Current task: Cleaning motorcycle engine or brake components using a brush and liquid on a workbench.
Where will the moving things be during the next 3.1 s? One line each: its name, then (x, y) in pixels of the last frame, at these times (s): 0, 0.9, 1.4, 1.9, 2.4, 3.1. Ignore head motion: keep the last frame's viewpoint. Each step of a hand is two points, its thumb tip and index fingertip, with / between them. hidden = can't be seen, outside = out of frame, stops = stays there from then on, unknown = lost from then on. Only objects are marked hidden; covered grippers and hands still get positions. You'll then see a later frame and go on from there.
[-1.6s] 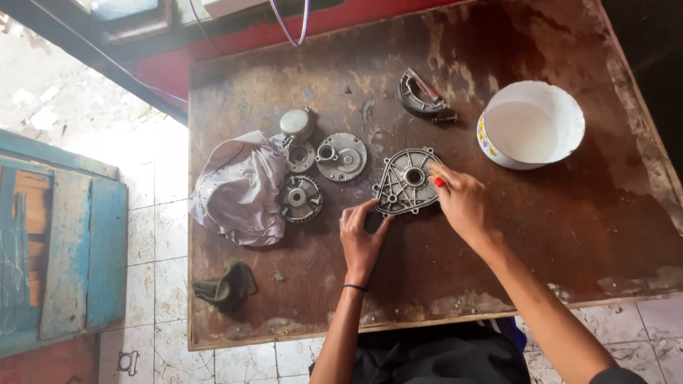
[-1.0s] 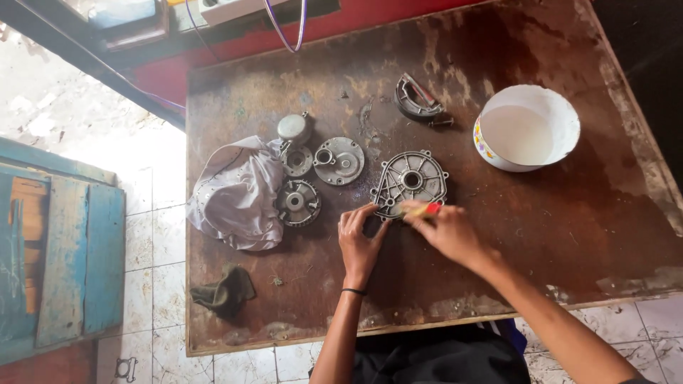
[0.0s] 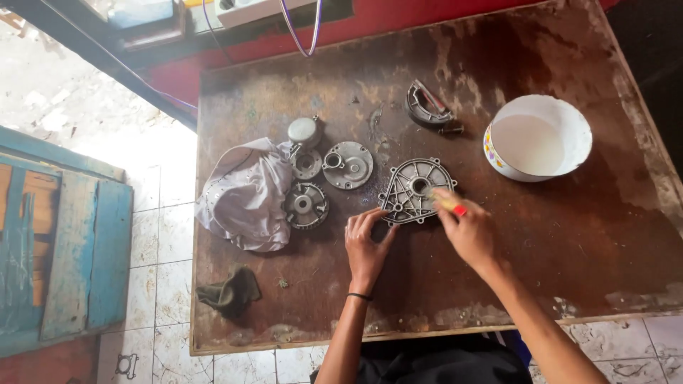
paintbrush with red-tipped wooden handle: (447, 202) (418, 230) (447, 204) (461, 188) (446, 200) (445, 201)
right hand: (434, 203)/(434, 188) (414, 226)/(413, 214) (429, 208)/(429, 199) (445, 190)/(445, 184) (438, 200)/(434, 197) (439, 197)/(436, 190)

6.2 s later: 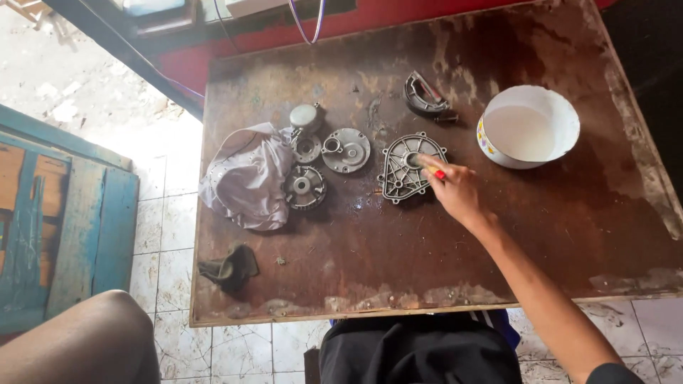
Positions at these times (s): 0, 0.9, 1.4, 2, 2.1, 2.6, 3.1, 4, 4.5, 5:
paintbrush with red-tipped wooden handle: (429, 166) (420, 203) (442, 193) (442, 197) (428, 199) (407, 230) (425, 209) (399, 212) (426, 191) (421, 197)
ribbed metal gearbox cover: (411, 167) (411, 167) (411, 167) (411, 167) (411, 167) (411, 167) (398, 190) (410, 189) stops
right hand: (423, 176)/(417, 163) (425, 200)/(409, 186) (427, 196)/(420, 187) (424, 203)/(418, 187) (424, 200)/(418, 186) (400, 231)/(390, 217) (408, 211)/(400, 194) (398, 202)/(393, 187) (408, 205)/(402, 191) (420, 194)/(416, 180)

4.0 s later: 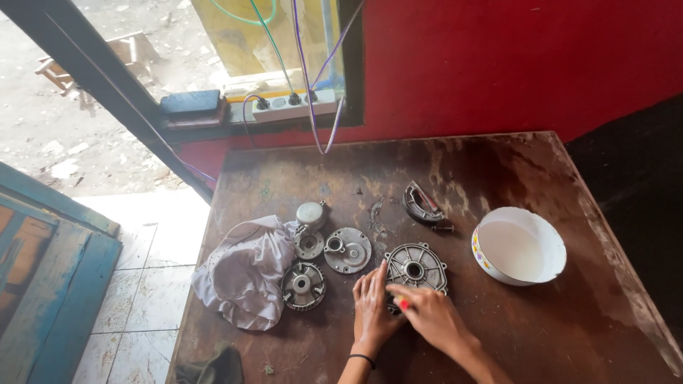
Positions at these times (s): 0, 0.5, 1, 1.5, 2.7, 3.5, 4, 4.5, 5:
paintbrush with red-tipped wooden handle: (401, 300) (428, 279) (423, 284) (433, 274) (423, 277) (407, 307) (432, 269) (400, 303) (409, 284)
left hand: (409, 308)/(380, 260) (410, 308)/(383, 262) (414, 307)/(385, 260) (412, 306)/(385, 260) (412, 305)/(386, 261) (407, 300)/(385, 257) (412, 300)/(386, 257) (403, 295)/(385, 257) (410, 300)/(381, 252)
right hand: (401, 288)/(396, 273) (410, 292)/(404, 277) (421, 281)/(418, 266) (418, 287)/(409, 273) (425, 274)/(423, 261) (410, 293)/(404, 276) (416, 282)/(411, 269) (403, 283)/(396, 265) (405, 277)/(401, 265)

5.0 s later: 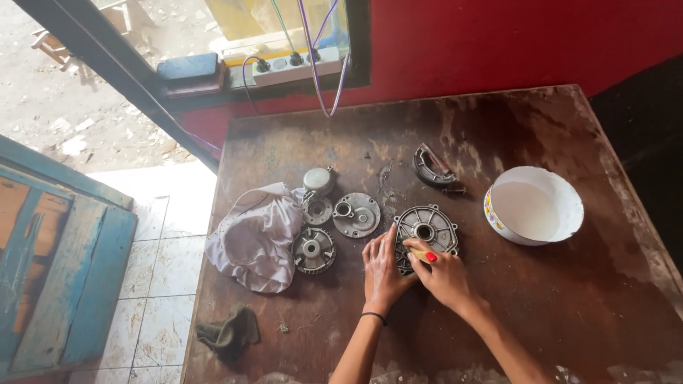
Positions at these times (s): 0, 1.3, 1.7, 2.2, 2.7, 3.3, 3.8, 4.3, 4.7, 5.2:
paintbrush with red-tipped wooden handle: (420, 254) (433, 241) (434, 238) (442, 233) (440, 240) (451, 231) (442, 232) (452, 220) (448, 225) (447, 234)
right hand: (416, 247)/(412, 234) (422, 242)/(416, 232) (420, 243)/(414, 234) (424, 241)/(417, 234) (429, 239)/(421, 230) (436, 230)/(430, 221) (428, 237)/(421, 229) (432, 227)/(424, 219) (434, 226)/(427, 215) (432, 238)/(424, 227)

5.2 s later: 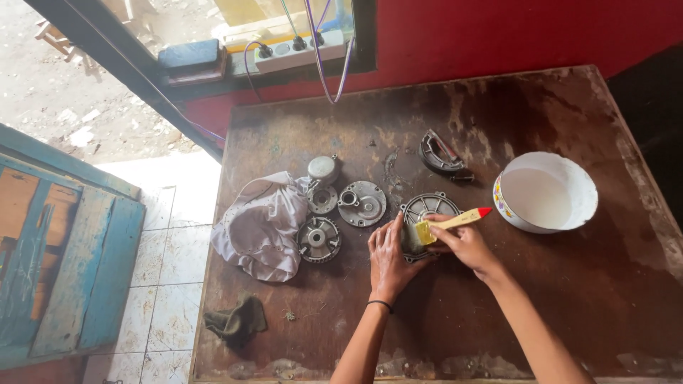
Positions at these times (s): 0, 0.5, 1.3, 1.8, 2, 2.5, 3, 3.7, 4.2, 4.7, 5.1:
paintbrush with red-tipped wooden handle: (447, 224) (466, 218) (454, 231) (476, 223) (467, 234) (468, 236) (472, 230) (476, 224) (459, 233) (473, 221) (465, 222)
right hand: (432, 228)/(425, 217) (448, 216)/(443, 206) (447, 226)/(443, 214) (458, 226)/(451, 216) (453, 238)/(445, 227) (459, 233)/(452, 222) (455, 234)/(448, 223) (456, 228)/(451, 217) (449, 232)/(443, 222) (456, 221)/(450, 211) (455, 219)/(450, 208)

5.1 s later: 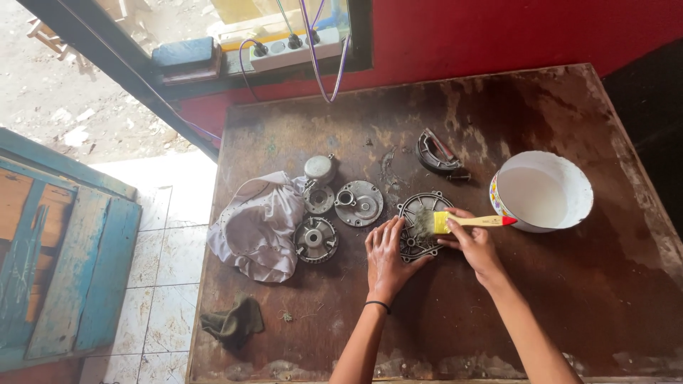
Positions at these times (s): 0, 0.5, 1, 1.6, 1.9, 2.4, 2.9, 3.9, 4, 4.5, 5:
paintbrush with red-tipped wooden handle: (463, 222) (464, 214) (457, 221) (453, 216) (453, 216) (446, 222) (455, 221) (465, 224) (453, 231) (475, 224) (458, 233)
right hand: (454, 219)/(448, 208) (446, 221)/(439, 211) (448, 218)/(444, 206) (440, 214)/(435, 204) (439, 215)/(433, 206) (431, 227)/(425, 218) (445, 218)/(441, 207) (451, 222)/(446, 212) (445, 228)/(440, 219) (458, 226)/(452, 217) (447, 234)/(440, 225)

